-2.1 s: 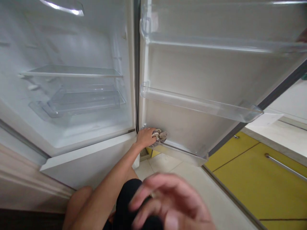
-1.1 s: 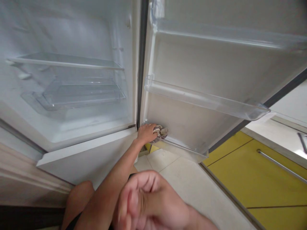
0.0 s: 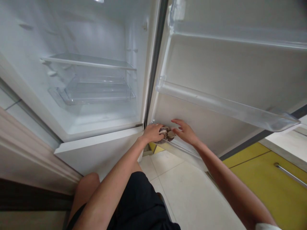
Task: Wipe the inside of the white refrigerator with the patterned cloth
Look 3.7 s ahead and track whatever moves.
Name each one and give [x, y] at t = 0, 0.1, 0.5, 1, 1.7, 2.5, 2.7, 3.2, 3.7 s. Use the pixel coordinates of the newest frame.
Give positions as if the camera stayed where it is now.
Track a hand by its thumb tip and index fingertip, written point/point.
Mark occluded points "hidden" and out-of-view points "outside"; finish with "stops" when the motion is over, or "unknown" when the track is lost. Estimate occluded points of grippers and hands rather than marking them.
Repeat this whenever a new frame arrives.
patterned brown and cream cloth: [166, 134] [164, 133] [155, 132] [161, 131] [171, 141] [171, 134] [160, 126] [168, 121] [213, 133]
left hand: [163, 135]/[165, 128] [163, 134]/[164, 125] [149, 123]/[151, 116] [149, 120]/[154, 118] [159, 133]/[160, 129] [161, 134]/[162, 134] [160, 134]/[159, 122] [161, 134]/[154, 121] [160, 133]/[160, 129]
right hand: [170, 129]/[169, 123] [166, 133]/[163, 126] [158, 137]/[154, 131] [162, 134]/[156, 127] [175, 141]/[173, 140] [174, 138]/[170, 132] [164, 130]/[161, 123] [171, 121]/[172, 113] [217, 134]/[219, 128]

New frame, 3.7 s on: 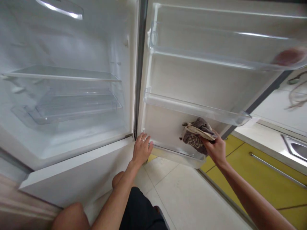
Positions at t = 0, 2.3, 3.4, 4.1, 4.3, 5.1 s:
patterned brown and cream cloth: [198, 135] [184, 154] [189, 159] [173, 140] [176, 142] [216, 137]
left hand: [151, 142]/[151, 137] [155, 147]/[144, 129] [153, 148]/[145, 131] [152, 149]/[143, 132] [153, 149]/[143, 131] [161, 151]/[157, 135]
right hand: [201, 136]/[202, 130] [183, 153]/[177, 154] [185, 154]/[183, 154] [177, 138]/[174, 135] [182, 140]/[180, 136] [223, 136]/[223, 132]

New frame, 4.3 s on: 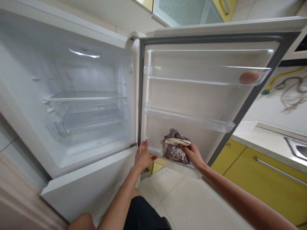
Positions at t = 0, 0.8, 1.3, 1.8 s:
patterned brown and cream cloth: [176, 147] [208, 140] [179, 128] [145, 122]
left hand: [156, 155]/[147, 139] [163, 155]/[158, 141] [162, 164]/[165, 151] [163, 166]/[163, 153]
right hand: [180, 144]/[178, 141] [212, 138]/[214, 135] [185, 125]/[186, 123] [149, 119]/[151, 117]

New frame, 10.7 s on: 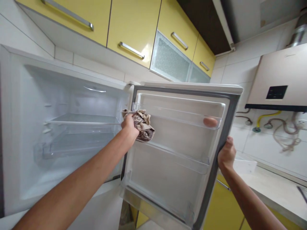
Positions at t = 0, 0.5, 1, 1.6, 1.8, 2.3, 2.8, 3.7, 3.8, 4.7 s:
patterned brown and cream cloth: hidden [109, 90] [162, 102] [174, 112] [162, 127] [139, 140] [142, 143] [146, 101] [147, 102] hidden
white refrigerator door: [175, 150] [170, 149] [170, 150] [169, 150] [170, 155] stops

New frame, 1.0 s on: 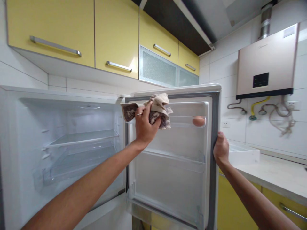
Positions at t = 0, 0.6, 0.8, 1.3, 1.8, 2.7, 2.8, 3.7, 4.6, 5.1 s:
patterned brown and cream cloth: [150, 111] [160, 119] [149, 136] [129, 152] [133, 154] [137, 111] [138, 112] hidden [149, 114] [135, 107]
left hand: [156, 117]/[152, 103] [160, 133]/[168, 121] [150, 147]/[160, 137] [136, 158]/[132, 142] [130, 173]/[125, 146] [158, 161]/[155, 147] [160, 159]/[157, 147] [161, 157]/[155, 152] [161, 159]/[155, 155] [162, 158]/[156, 155]

